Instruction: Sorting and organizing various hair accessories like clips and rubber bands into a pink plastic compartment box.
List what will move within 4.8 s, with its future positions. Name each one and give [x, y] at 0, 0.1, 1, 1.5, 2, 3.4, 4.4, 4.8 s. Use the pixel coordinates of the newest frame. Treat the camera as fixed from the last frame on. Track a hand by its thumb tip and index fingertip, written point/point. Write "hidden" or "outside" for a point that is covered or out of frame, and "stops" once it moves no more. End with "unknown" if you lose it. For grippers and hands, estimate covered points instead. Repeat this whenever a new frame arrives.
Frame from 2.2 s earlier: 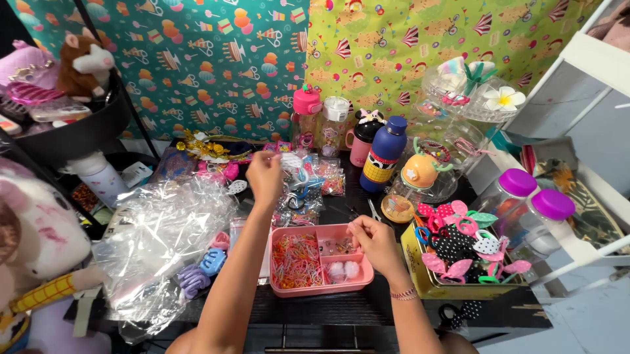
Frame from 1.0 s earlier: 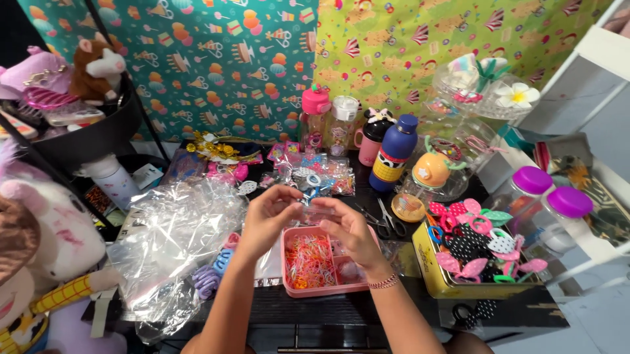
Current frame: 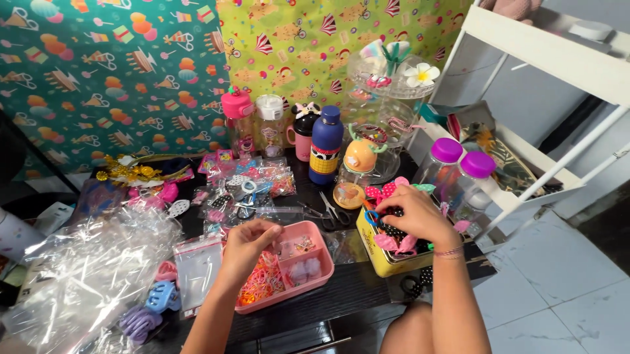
black polka-dot bow hair tie: [392, 226] [391, 224] [373, 195] [309, 189] [293, 177] [299, 178] [280, 194] [287, 189]
small clear plastic bag: [279, 220] [281, 220] [283, 219] [284, 206] [285, 208] [286, 219] [280, 217] [285, 220]
left hand: [280, 228]/[282, 232] [282, 229]/[284, 232] [284, 228]/[284, 230] [285, 210]/[283, 212] [284, 210]/[284, 216] [280, 217]/[282, 215] [275, 213]/[273, 222] [275, 215]/[275, 211]
right hand: [385, 221]/[380, 214] [385, 220]/[382, 217] [375, 179]/[375, 174] [326, 180]/[317, 174] [303, 169]/[299, 167] [296, 172]/[289, 175] [287, 190]/[278, 188] [295, 185]/[287, 183]

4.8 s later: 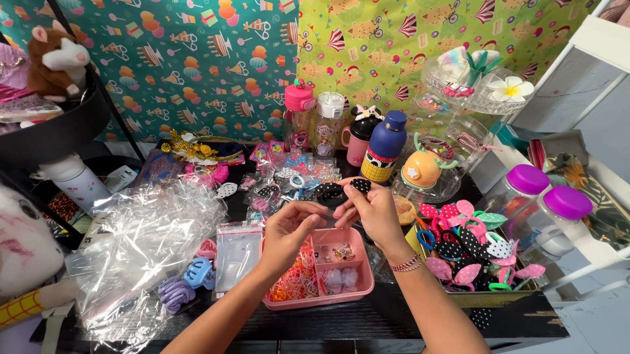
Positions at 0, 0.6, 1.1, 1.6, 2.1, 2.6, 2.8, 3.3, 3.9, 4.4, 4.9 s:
black polka-dot bow hair tie: [340, 190] [339, 190] [348, 184] [352, 182] [349, 185] [353, 179] [355, 179] [327, 197] [335, 206] [331, 205] [327, 207]
small clear plastic bag: [330, 222] [330, 226] [334, 223] [335, 219] [333, 218] [331, 213] [333, 211] [328, 213] [323, 204] [319, 206] [320, 209]
left hand: [322, 215]/[322, 211] [316, 212]/[313, 209] [325, 225]/[321, 204] [311, 219]/[335, 215] [324, 225]/[323, 225] [315, 217]/[315, 219] [318, 219]/[321, 221] stops
right hand: [346, 188]/[337, 185] [344, 187]/[336, 184] [355, 181]/[345, 179] [358, 179]/[348, 177] [354, 182]/[344, 179] [360, 180]/[351, 178] [359, 179]/[350, 175] [329, 199]/[331, 200] [336, 210]/[339, 214] [339, 199]/[334, 210] [331, 221]/[332, 217]

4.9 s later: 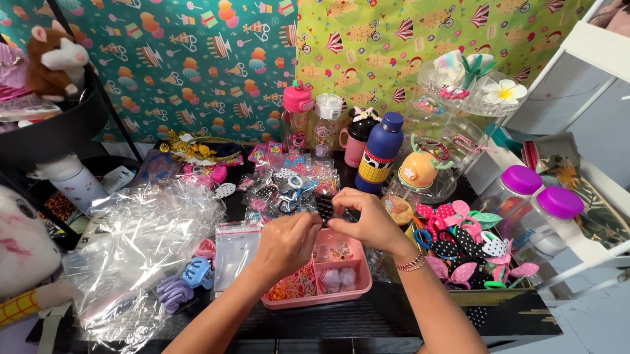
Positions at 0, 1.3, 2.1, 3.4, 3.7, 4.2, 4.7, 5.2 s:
black polka-dot bow hair tie: [326, 207] [326, 204] [324, 207] [324, 213] [320, 221] stops
small clear plastic bag: [319, 209] [319, 213] [321, 215] [320, 221] [317, 225] stops
left hand: [317, 223]/[319, 223] [321, 224]/[317, 200] [314, 213]/[317, 197] [315, 212]/[324, 209] [314, 214]/[322, 211] [309, 205]/[321, 198] [307, 205]/[315, 198] [312, 213]/[308, 193]

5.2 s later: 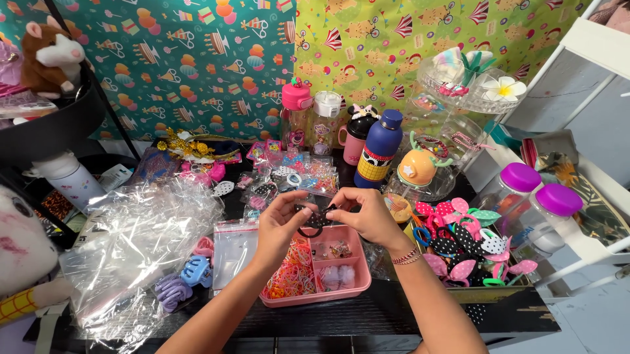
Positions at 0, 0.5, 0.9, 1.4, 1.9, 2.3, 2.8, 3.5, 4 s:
black polka-dot bow hair tie: [315, 218] [315, 222] [316, 222] [316, 218] [317, 231] [317, 236] stops
small clear plastic bag: [314, 221] [314, 221] [315, 220] [314, 215] [317, 228] [317, 233] stops
left hand: [311, 212]/[307, 192] [311, 214]/[303, 199] [313, 213]/[302, 196] [301, 209]/[282, 192] [311, 210]/[314, 206] [306, 212]/[310, 212] [301, 211]/[302, 216] [304, 209]/[301, 211] [274, 199]/[276, 200]
right hand: [328, 215]/[330, 211] [324, 209]/[320, 202] [321, 204]/[326, 204] [325, 200]/[325, 197] [320, 212]/[307, 212] [322, 217]/[313, 224] [319, 216]/[311, 221] [321, 216]/[312, 220] [324, 211]/[315, 213]

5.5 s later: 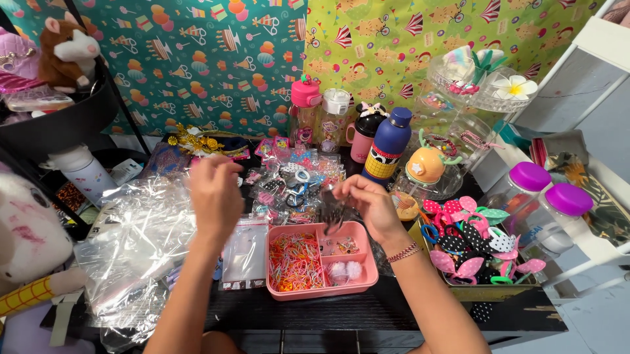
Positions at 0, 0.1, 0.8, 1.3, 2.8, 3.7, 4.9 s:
black polka-dot bow hair tie: [330, 213] [341, 222] [315, 208] [320, 212] [323, 220] [326, 235] [303, 175]
small clear plastic bag: [330, 210] [341, 219] [316, 205] [320, 209] [323, 220] [326, 236] [302, 178]
left hand: [232, 169]/[238, 170] [277, 193]/[280, 177] [305, 197]/[288, 182] [297, 197]/[300, 185] [302, 204]/[306, 204] [314, 214]/[315, 215] [215, 172]/[223, 183]
right hand: [350, 189]/[344, 192] [344, 193]/[345, 200] [364, 173]/[334, 169] [338, 192]/[348, 174] [341, 203]/[334, 199] [326, 217]/[329, 221] [237, 200]/[233, 198]

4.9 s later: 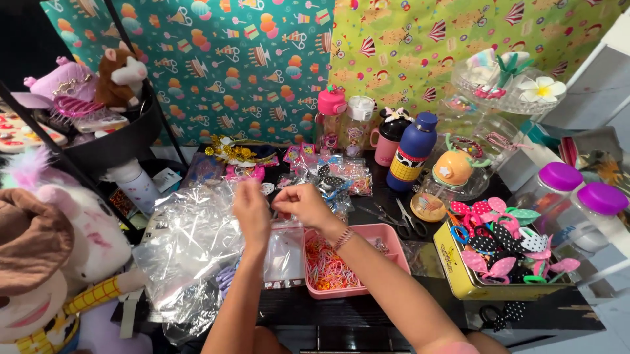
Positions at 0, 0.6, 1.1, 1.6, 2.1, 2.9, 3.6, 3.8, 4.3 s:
small clear plastic bag: hidden hidden hidden hidden hidden hidden [292, 225] [292, 222] [307, 172]
left hand: [253, 181]/[260, 191] [237, 189]/[240, 183] [241, 191]/[246, 182] [280, 219]/[281, 225] [275, 237]/[281, 231] [282, 222]/[280, 225] stops
right hand: [273, 206]/[270, 204] [241, 184]/[239, 188] [306, 190]/[306, 190] [441, 212]/[437, 209] [329, 226]/[327, 226] [291, 225]/[289, 219] [294, 210]/[289, 204] [295, 201]/[288, 201] [328, 158]/[323, 153]

